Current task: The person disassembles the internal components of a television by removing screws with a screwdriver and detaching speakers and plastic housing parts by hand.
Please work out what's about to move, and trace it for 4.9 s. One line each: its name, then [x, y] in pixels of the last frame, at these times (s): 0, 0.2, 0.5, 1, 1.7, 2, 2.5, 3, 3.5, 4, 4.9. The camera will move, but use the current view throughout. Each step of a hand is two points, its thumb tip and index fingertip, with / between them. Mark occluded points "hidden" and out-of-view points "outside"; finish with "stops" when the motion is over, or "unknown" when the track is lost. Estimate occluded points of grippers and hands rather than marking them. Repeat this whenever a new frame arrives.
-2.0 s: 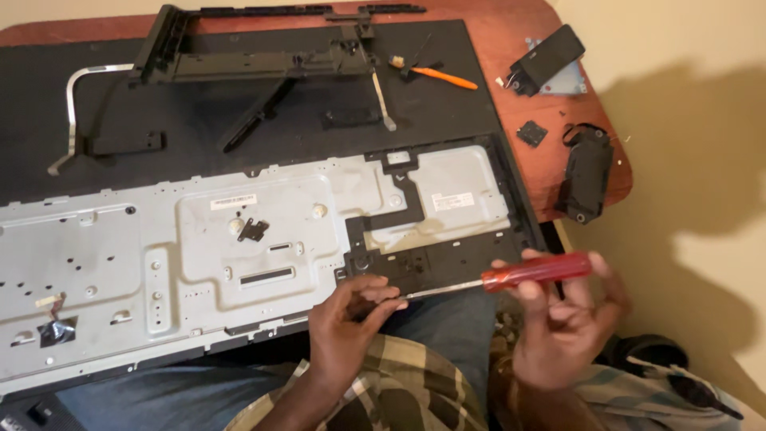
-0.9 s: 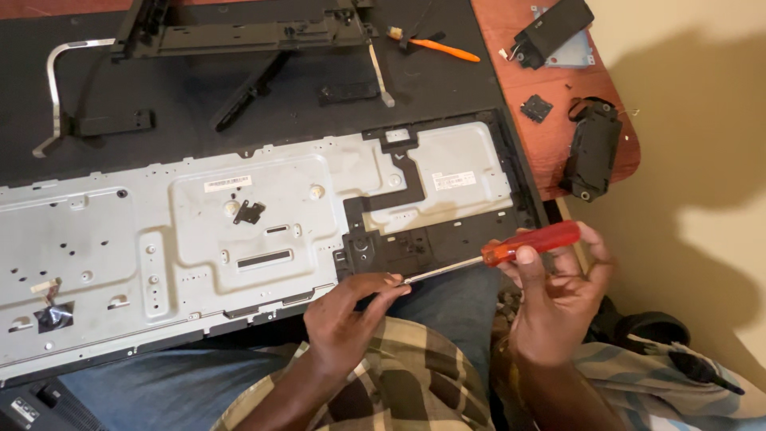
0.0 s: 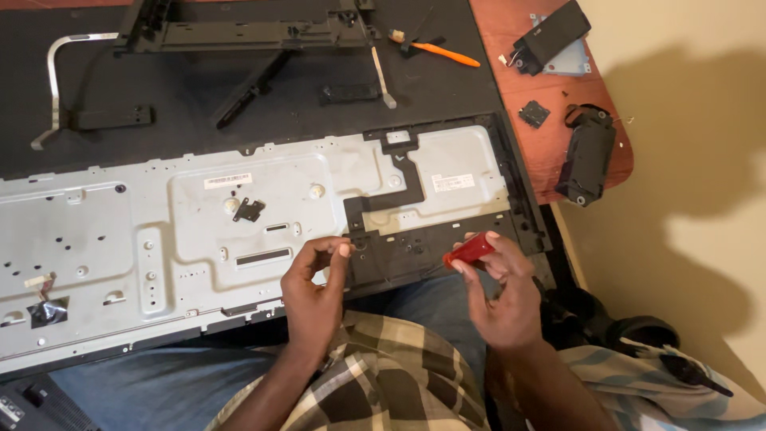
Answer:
red-handled screwdriver: [464, 253] [461, 256] [459, 263] [457, 258] [461, 249] [467, 249] [463, 256] [455, 260] [466, 244] [685, 224] [633, 229]
left hand: [344, 248]/[346, 244] [364, 259]/[364, 254] [387, 264]/[385, 254] [373, 263]/[370, 256] [386, 287]/[375, 243] [386, 288]/[378, 245] [386, 290]/[377, 246] [389, 292]/[376, 247] [423, 289]/[416, 230] [444, 278]/[424, 221] [414, 205]/[386, 172]
right hand: [462, 266]/[493, 233] [450, 273]/[483, 240] [447, 269]/[483, 240] [458, 274]/[476, 250] [464, 261]/[478, 240] [470, 264]/[486, 243] [455, 267]/[477, 247] [442, 277]/[465, 266] [460, 261]/[482, 234] [703, 227]/outside [650, 230]/[724, 233]

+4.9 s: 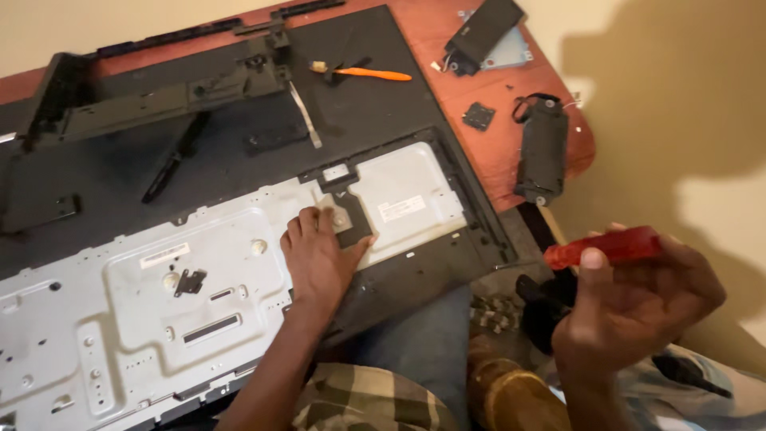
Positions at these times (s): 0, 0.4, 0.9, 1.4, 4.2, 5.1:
red-handled screwdriver: [574, 254] [548, 255] [536, 255] [486, 248] [498, 258] [407, 251]
left hand: [366, 239]/[331, 210] [359, 240]/[333, 228] [263, 253]/[257, 246] [267, 277]/[271, 250] [293, 289]/[279, 262] [288, 298]/[269, 267]
right hand: [592, 252]/[666, 251] [564, 259]/[626, 252] [554, 260]/[615, 251] [490, 257]/[533, 234] [511, 261]/[531, 232] [415, 259]/[453, 243]

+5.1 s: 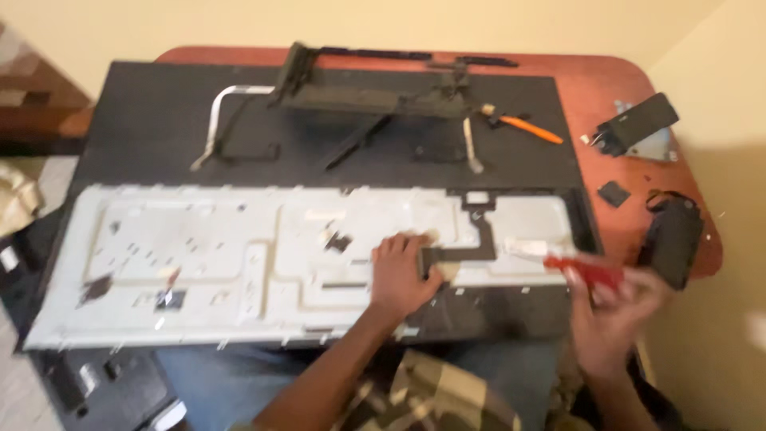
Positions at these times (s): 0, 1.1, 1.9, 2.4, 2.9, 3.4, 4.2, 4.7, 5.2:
red-handled screwdriver: [569, 266] [511, 258] [516, 263] [622, 263] [742, 292] [749, 288] [694, 280] [699, 279] [758, 286]
opened flat-screen television: [335, 195] [348, 178] [346, 180] stops
left hand: [434, 270]/[425, 239] [63, 296]/[18, 311] unknown
right hand: [574, 275]/[625, 272] [538, 251]/[559, 248] [545, 255]/[569, 254] [661, 267]/[695, 270] outside outside [741, 278]/[743, 272] [738, 277]/outside outside

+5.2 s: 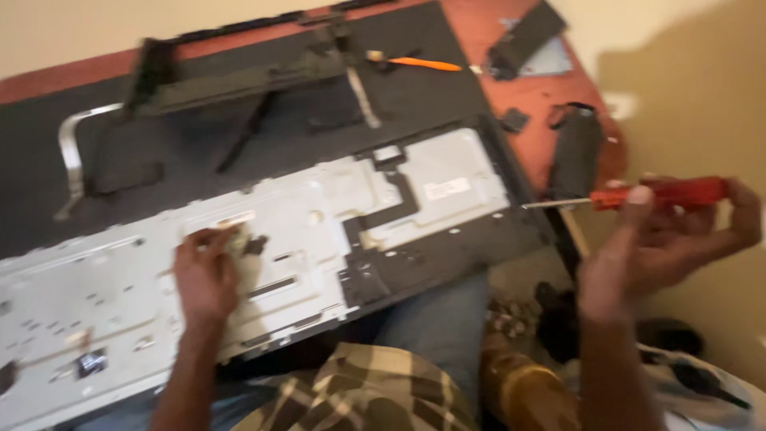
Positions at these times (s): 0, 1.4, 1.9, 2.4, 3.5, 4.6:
red-handled screwdriver: [622, 198] [635, 185] [651, 193] [635, 214] [576, 228] [463, 223]
opened flat-screen television: [242, 196] [242, 196] [242, 196] [242, 196] [242, 196] [272, 200]
left hand: [223, 255]/[233, 228] [233, 255]/[231, 231] [225, 264]/[237, 241] [221, 265]/[230, 240] [266, 250]/[255, 227] outside
right hand: [636, 206]/[721, 195] [643, 189]/[701, 172] [677, 187]/[699, 184] [658, 192]/[696, 195] [511, 159]/[576, 158] [463, 194]/[490, 198]

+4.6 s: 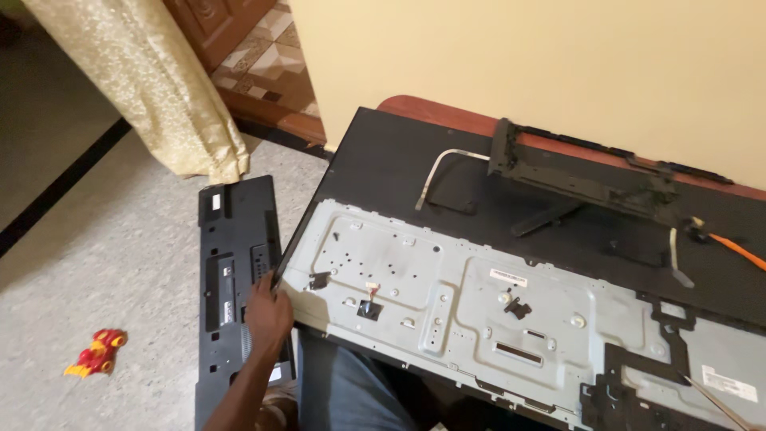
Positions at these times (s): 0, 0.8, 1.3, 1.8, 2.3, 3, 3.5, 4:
red-handled screwdriver: [728, 409] [744, 427] [729, 408] [735, 394] [740, 395] [724, 386] [761, 414] outside
small black plastic bracket: [517, 308] [517, 308] [517, 308] [517, 308] [517, 308] [528, 304] [522, 312] [534, 314]
opened flat-screen television: [523, 263] [533, 264] [539, 266] [543, 257] [533, 256] stops
left hand: [279, 289]/[269, 271] [302, 285]/[275, 264] unknown
right hand: [748, 383]/outside outside outside outside/[761, 421] outside/[764, 413] outside/[763, 417] outside outside

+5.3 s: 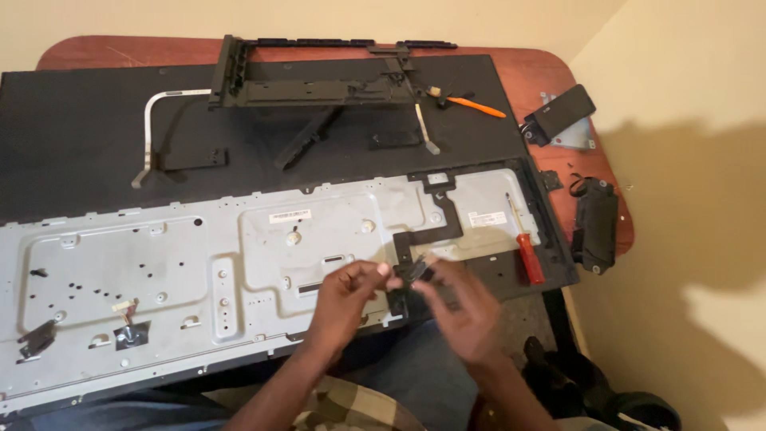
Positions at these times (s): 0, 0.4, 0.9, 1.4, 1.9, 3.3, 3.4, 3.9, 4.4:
small black plastic bracket: [416, 272] [451, 206] [442, 197] [436, 195] [440, 192] [435, 177] stops
left hand: [384, 274]/[386, 279] [328, 268]/[326, 246] stops
right hand: [421, 287]/[431, 260] [450, 218]/[463, 207] [445, 217]/[461, 202] [434, 214]/[455, 203] [436, 209]/[454, 198] [431, 184]/[442, 177] [431, 184]/[442, 176] [461, 200]/[447, 177] [453, 190]/[448, 173]

